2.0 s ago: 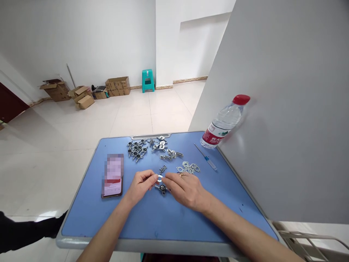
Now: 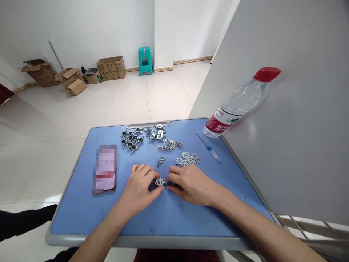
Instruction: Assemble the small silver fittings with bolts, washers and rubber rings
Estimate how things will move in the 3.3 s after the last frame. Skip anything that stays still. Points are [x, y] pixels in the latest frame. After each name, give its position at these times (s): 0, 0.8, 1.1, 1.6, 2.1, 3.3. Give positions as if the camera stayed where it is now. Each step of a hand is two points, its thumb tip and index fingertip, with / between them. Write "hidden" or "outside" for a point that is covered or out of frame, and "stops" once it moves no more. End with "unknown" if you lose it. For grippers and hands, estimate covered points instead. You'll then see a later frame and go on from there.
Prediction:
right hand: [170, 184]/[172, 185] [170, 185]/[174, 189] [171, 185]/[175, 189] [171, 184]/[176, 191] [172, 184]/[174, 190] [178, 160]/[175, 163]

